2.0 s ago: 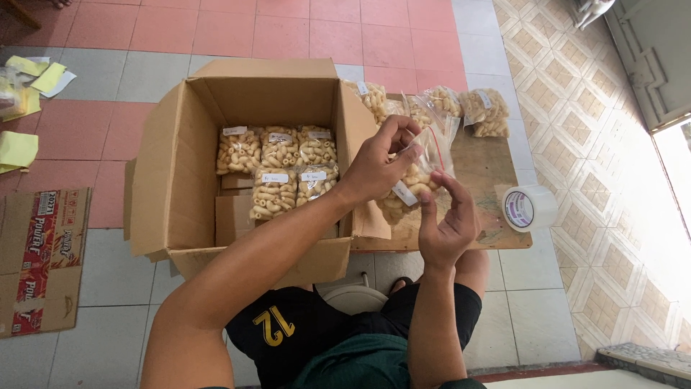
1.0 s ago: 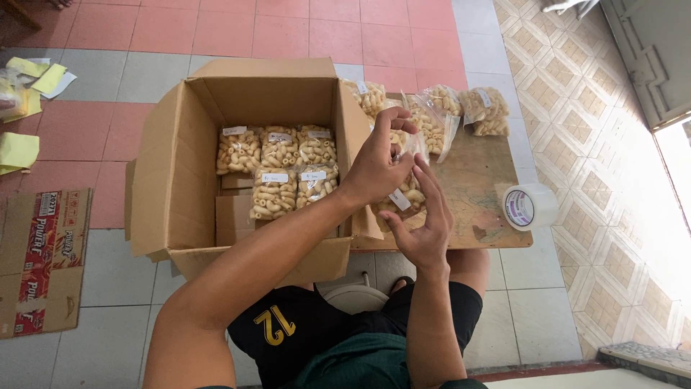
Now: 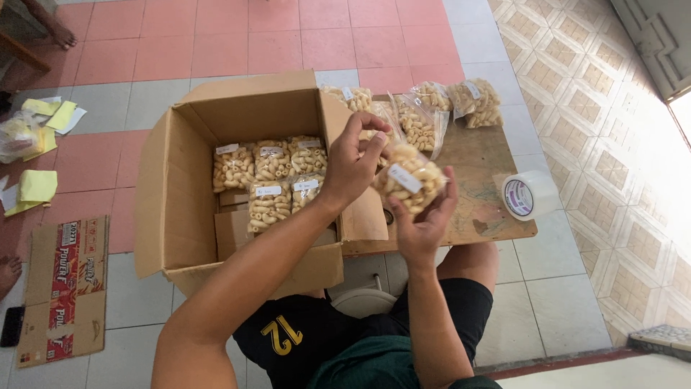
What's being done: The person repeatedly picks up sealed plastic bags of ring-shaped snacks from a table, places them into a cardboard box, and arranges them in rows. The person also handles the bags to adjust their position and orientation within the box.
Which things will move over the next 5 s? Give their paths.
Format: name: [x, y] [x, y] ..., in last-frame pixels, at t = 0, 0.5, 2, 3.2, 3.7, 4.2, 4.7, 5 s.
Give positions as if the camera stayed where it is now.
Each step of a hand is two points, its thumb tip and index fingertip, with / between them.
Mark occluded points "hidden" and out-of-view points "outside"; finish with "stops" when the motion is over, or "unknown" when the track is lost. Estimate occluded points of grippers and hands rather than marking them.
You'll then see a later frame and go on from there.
clear labeled bag of snacks: [410, 179] [428, 169] [224, 174] [222, 203] [233, 203] stops
left hand: [378, 135]/[382, 126] [414, 187]/[412, 134] [216, 195]/[189, 151] [240, 253]/[229, 248] [243, 251]/[232, 240] [244, 253]/[234, 242] [260, 227]/[265, 198] [342, 205]/[352, 183]
right hand: [391, 199]/[453, 171] [411, 191]/[459, 164] [220, 186]/[205, 169] [246, 212]/[224, 196] [281, 210]/[257, 195] [298, 187]/[305, 187] [306, 117]/[347, 109] [394, 102]/[418, 105]

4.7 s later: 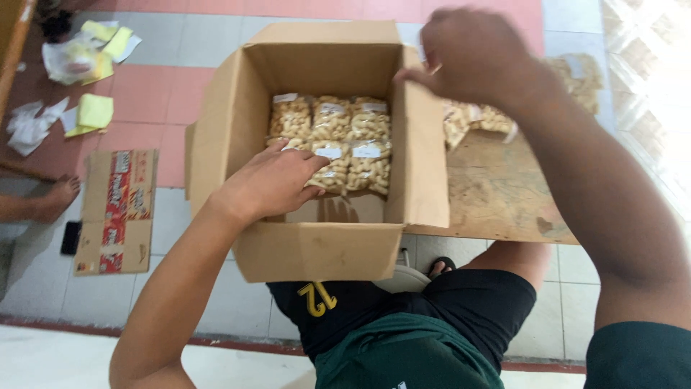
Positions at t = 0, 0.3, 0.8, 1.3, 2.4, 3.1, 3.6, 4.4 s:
clear labeled bag of snacks: [494, 118] [494, 118] [494, 118] [527, 143] [491, 183] [489, 173] [492, 179] [493, 181]
left hand: [321, 191]/[328, 161] [416, 183]/[430, 160] [429, 185]/[430, 172] [469, 170]/[482, 144] [506, 163]/[519, 120] [507, 151]/[504, 151] [505, 183]/[509, 158] [509, 169]/[515, 166]
right hand: [391, 77]/[438, 73] [492, 70]/[519, 78] [491, 140]/[508, 123] [524, 155]/[536, 141] [528, 174]/[536, 175] [515, 173]/[530, 175] [521, 175]/[538, 179] [528, 175]/[538, 178]

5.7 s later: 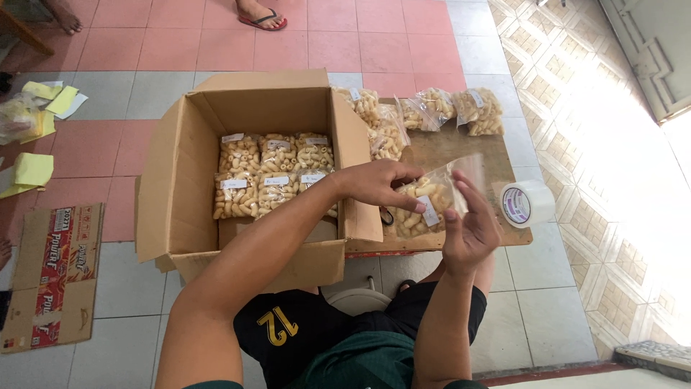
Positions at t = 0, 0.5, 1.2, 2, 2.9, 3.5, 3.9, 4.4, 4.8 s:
clear labeled bag of snacks: [425, 203] [432, 180] [440, 177] [435, 172] [462, 167] [346, 127] [272, 156] [303, 226] [310, 230]
left hand: [420, 205]/[415, 193] [422, 181]/[431, 162] [423, 181]/[427, 146] [416, 191]/[424, 149] [392, 147]/[393, 136] [308, 169]/[281, 96] [270, 189]/[254, 146] [267, 231]/[256, 201] [272, 238]/[262, 215]
right hand: [446, 210]/[458, 186] [403, 209]/[474, 169] [420, 195]/[477, 172] [431, 187]/[465, 165] [463, 179]/[510, 156] [355, 147]/[372, 112] [283, 179]/[275, 97] [308, 231]/[287, 203] [328, 232]/[299, 206]

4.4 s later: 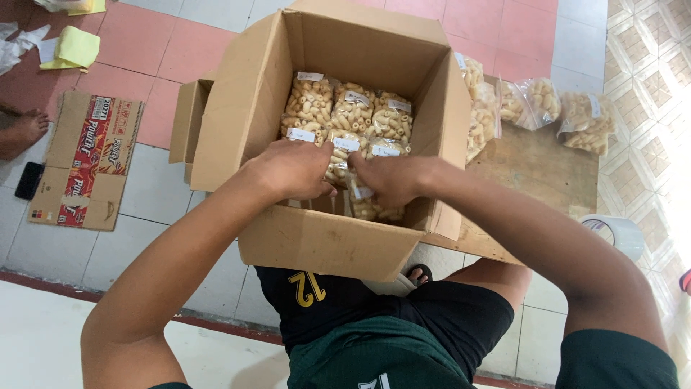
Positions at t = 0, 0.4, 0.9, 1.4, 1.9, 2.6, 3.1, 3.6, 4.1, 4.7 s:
clear labeled bag of snacks: [373, 199] [374, 203] [366, 197] [365, 191] [358, 199] [357, 202] [362, 201] [366, 205] [367, 204] [392, 209]
left hand: [332, 192]/[325, 155] [331, 199]/[324, 170] [329, 201]/[319, 177] [331, 193]/[335, 155] [328, 197]/[334, 177] [324, 197]/[321, 184] [325, 215]/[330, 207] [327, 191]/[326, 191] [322, 191]/[326, 186] [343, 181]/[341, 171]
right hand: [376, 206]/[361, 169] [395, 212]/[366, 173] [385, 195]/[365, 173] [378, 188]/[366, 173] [381, 189]/[360, 185] [371, 205]/[354, 188] [372, 215]/[344, 188] [368, 201]/[372, 199] [354, 208]/[356, 207] [564, 112]/[568, 102]

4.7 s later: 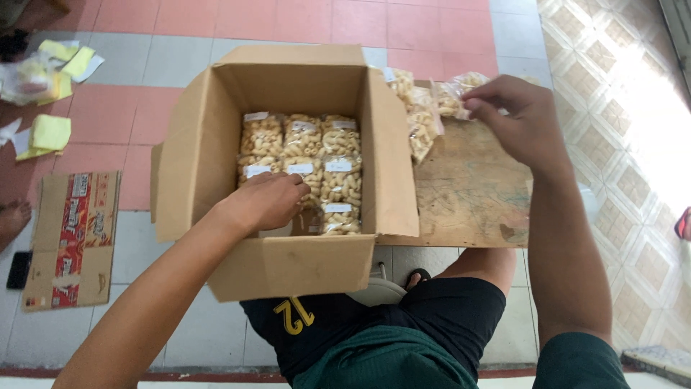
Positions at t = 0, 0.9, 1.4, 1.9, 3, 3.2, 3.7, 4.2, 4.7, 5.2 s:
clear labeled bag of snacks: [420, 134] [393, 127] [390, 124] [437, 162] [464, 166] [461, 171] [447, 174] [446, 175] [444, 187] [447, 180]
left hand: [299, 207]/[297, 198] [392, 180]/[387, 169] [397, 178]/[395, 169] [423, 153]/[422, 142] [466, 174]/[460, 156] [467, 172]/[458, 157] [457, 159]/[452, 158] [457, 163]/[458, 150] [467, 174]/[466, 156] [454, 158]/[451, 165]
right hand: [465, 104]/[466, 95] [415, 158]/[416, 144] [402, 134]/[408, 132] [469, 165]/[474, 166] [475, 183]/[490, 185] [473, 184]/[487, 197] [460, 188]/[489, 181] [471, 186]/[490, 179] [489, 186]/[491, 183] [489, 189]/[533, 180]

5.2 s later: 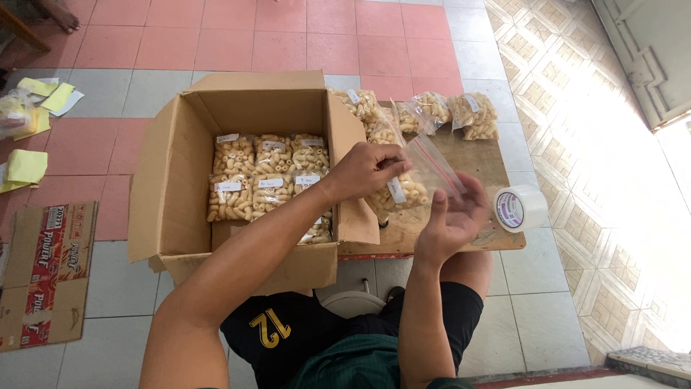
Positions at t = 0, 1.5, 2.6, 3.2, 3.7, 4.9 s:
clear labeled bag of snacks: [406, 186] [387, 176] [413, 164] [402, 142] [257, 134] [262, 237]
left hand: [405, 164]/[404, 171] [391, 133]/[382, 120] [408, 187]/[411, 139] [396, 163]/[391, 121] [269, 152]/[234, 104] [240, 222]/[225, 214]
right hand: [436, 189]/[475, 179] [371, 201]/[414, 171] [412, 187]/[427, 167] [406, 162]/[440, 136] [274, 155]/[251, 99] [277, 228]/[263, 229]

